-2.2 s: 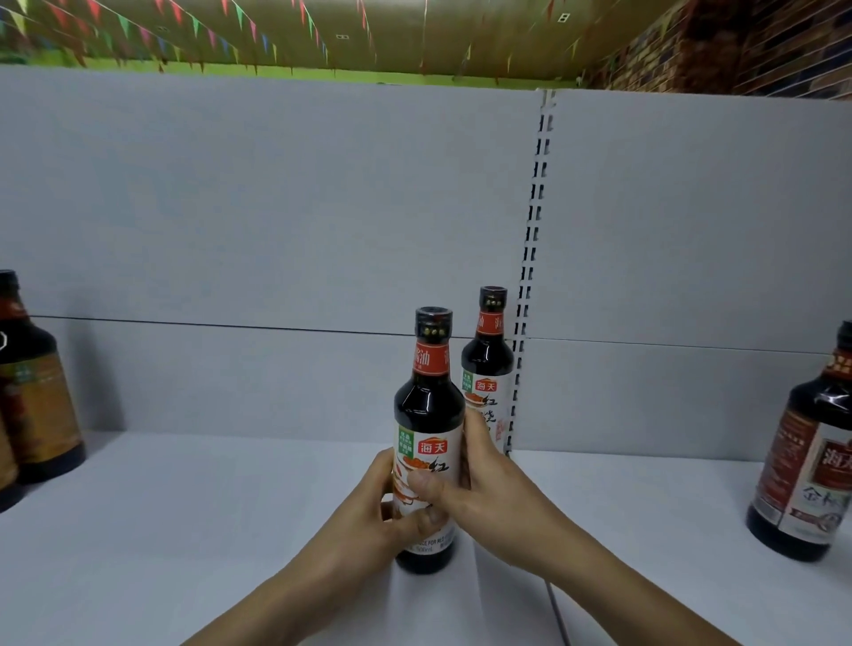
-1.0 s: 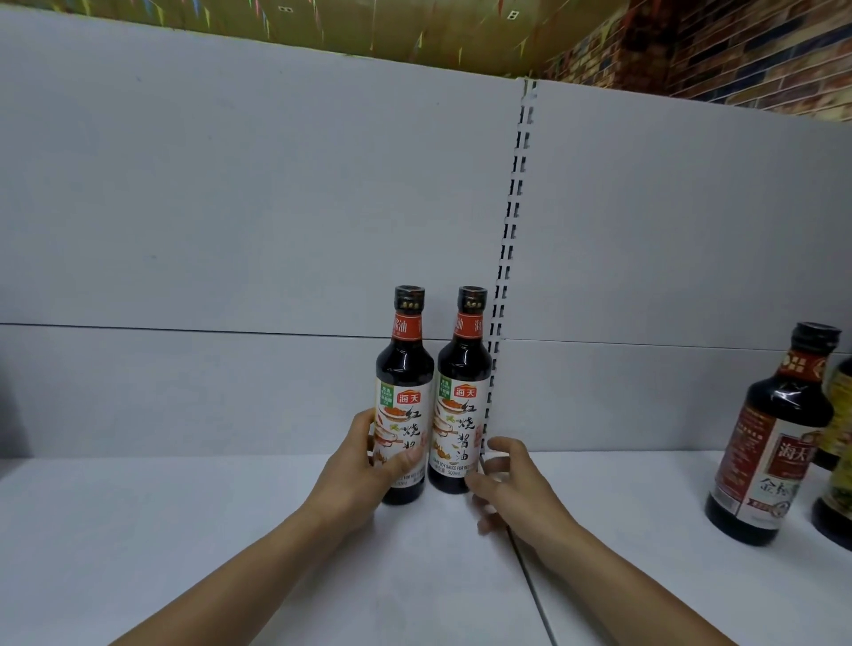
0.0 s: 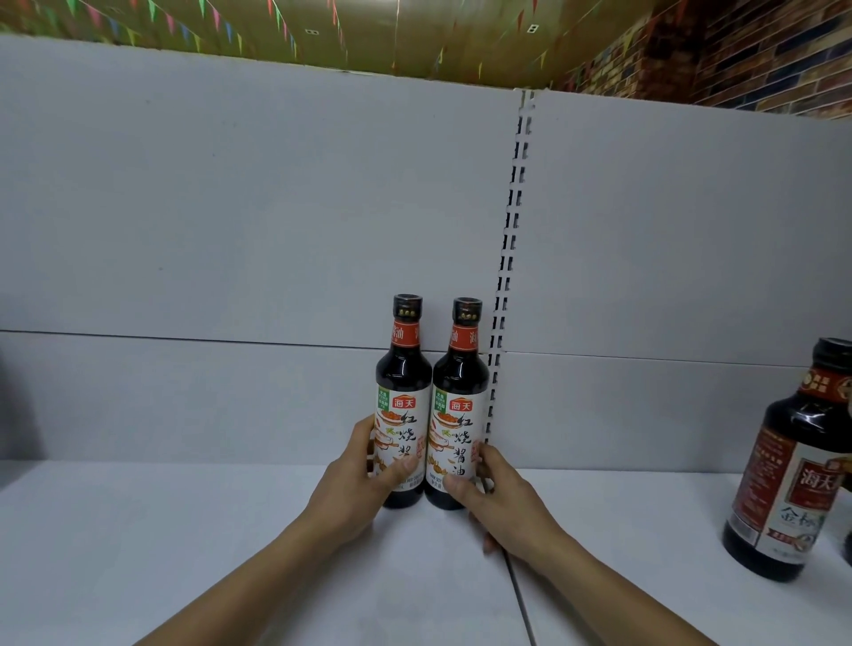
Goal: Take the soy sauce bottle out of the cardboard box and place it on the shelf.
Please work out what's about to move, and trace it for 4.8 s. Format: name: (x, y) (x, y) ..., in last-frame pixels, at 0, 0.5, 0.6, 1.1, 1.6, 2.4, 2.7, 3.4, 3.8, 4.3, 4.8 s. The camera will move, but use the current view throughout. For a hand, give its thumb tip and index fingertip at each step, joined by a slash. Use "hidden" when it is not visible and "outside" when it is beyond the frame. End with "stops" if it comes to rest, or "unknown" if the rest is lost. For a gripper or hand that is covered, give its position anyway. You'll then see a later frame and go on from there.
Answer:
left hand: (413, 452)/(391, 411) (421, 478)/(388, 419) (416, 481)/(364, 418) (331, 507)/(290, 432) outside unknown
right hand: (446, 474)/(458, 445) (448, 495)/(466, 444) (457, 502)/(476, 460) (339, 530)/(344, 503) outside unknown

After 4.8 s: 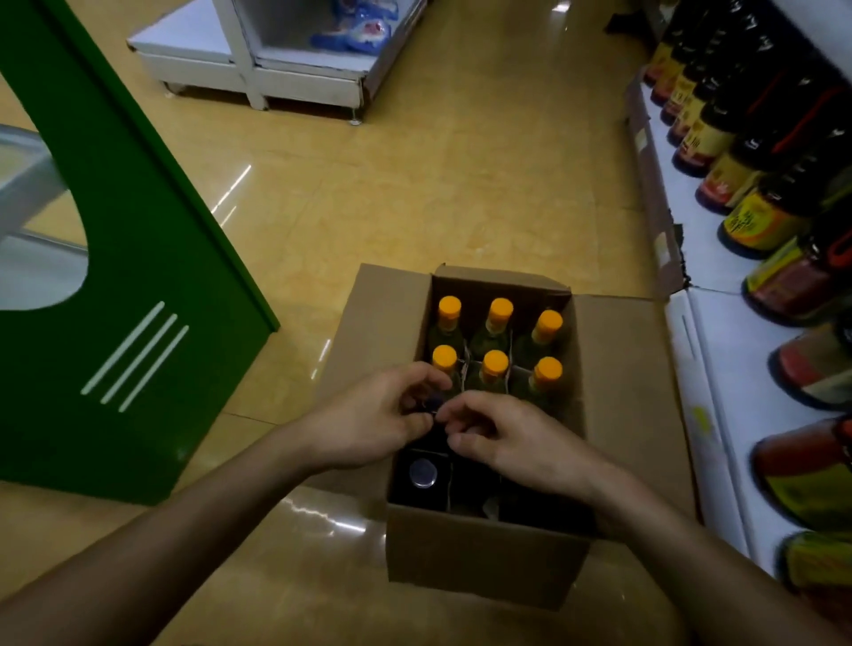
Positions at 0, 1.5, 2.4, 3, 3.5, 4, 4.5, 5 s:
soy sauce bottle with white label: (423, 482) (454, 443) (481, 371) (511, 339) (519, 318) (545, 269) outside hidden
left hand: (433, 412)/(453, 376) (464, 488)/(463, 393) (499, 486)/(492, 389) (529, 465)/(505, 369) (532, 446)/(504, 364) (557, 397)/(511, 323) (668, 236)/(575, 159) unknown
right hand: (450, 433)/(433, 409) (460, 391)/(442, 358) (497, 377)/(463, 307) (505, 359)/(521, 258) (511, 343)/(525, 240) (550, 292)/(529, 225) outside unknown

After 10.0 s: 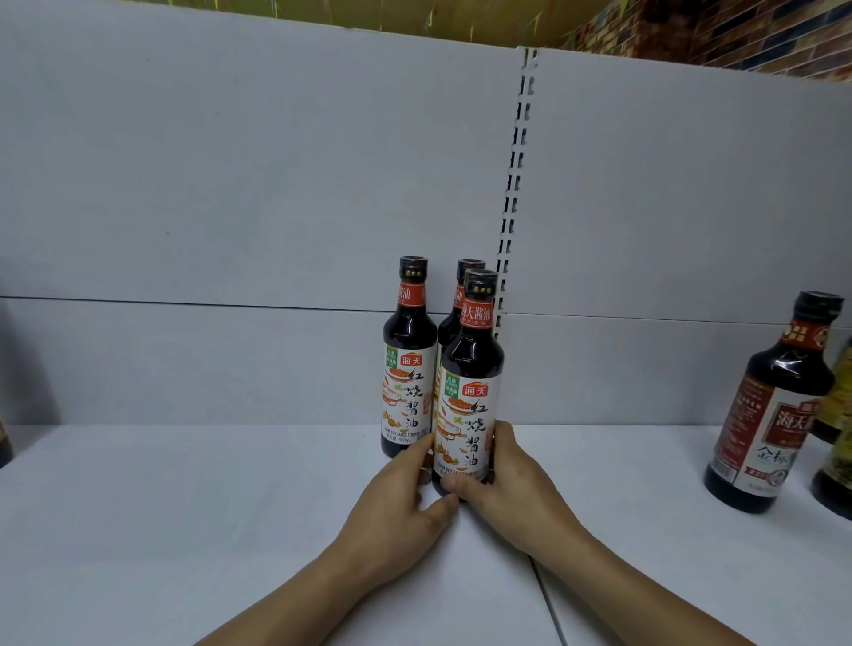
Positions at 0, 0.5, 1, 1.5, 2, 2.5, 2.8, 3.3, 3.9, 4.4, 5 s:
left hand: (455, 489)/(458, 425) (446, 493)/(439, 444) (422, 491)/(409, 439) outside unknown
right hand: (443, 474)/(470, 426) (454, 485)/(483, 449) (410, 507)/(418, 505) outside unknown

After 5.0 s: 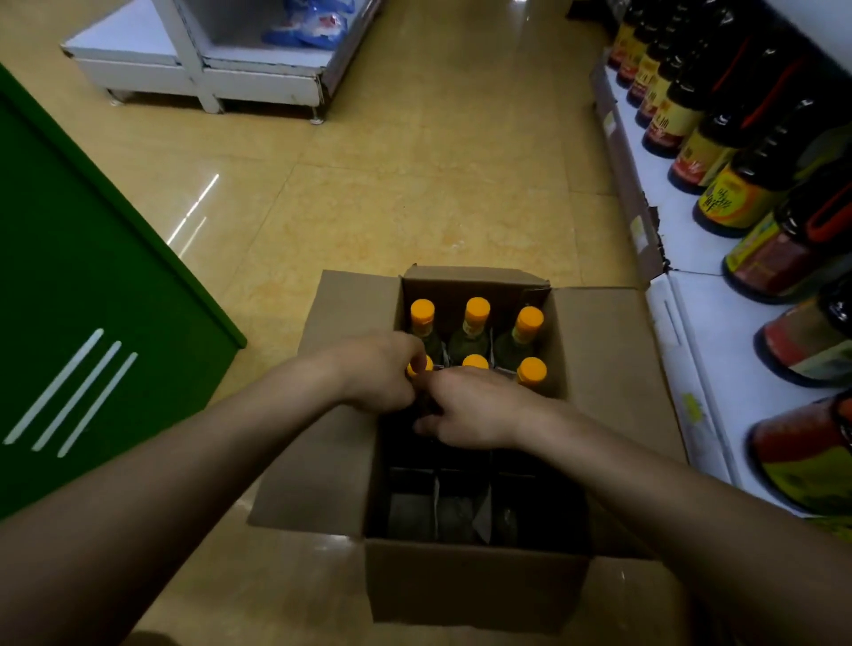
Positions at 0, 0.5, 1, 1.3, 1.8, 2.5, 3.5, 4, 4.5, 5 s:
soy sauce bottle with white label: hidden (411, 433) (419, 419) (422, 376) (461, 361) (434, 254) (422, 46) hidden hidden hidden
left hand: (416, 389)/(427, 360) (395, 391)/(420, 371) (396, 434)/(432, 375) (424, 439)/(435, 378) (468, 435)/(478, 376) (473, 353)/(443, 269) (475, 284)/(443, 181) unknown
right hand: (415, 421)/(412, 396) (404, 446)/(400, 413) (413, 383)/(411, 353) (428, 295)/(420, 249) (479, 219)/(443, 163) (409, 301)/(436, 230) (406, 206)/(420, 140) unknown

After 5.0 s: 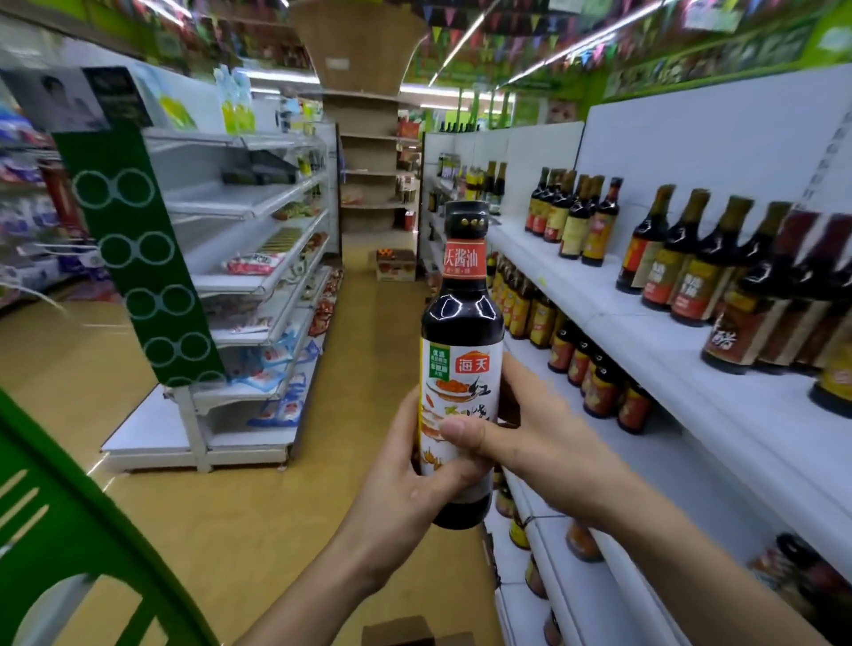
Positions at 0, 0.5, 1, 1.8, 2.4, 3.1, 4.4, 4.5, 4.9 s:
soy sauce bottle with white label: (461, 373) (781, 368) outside outside hidden hidden hidden hidden hidden
left hand: (483, 451)/(466, 388) (832, 462)/(779, 382) outside outside unknown
right hand: (439, 422)/(449, 369) (760, 423)/(759, 365) outside outside outside unknown

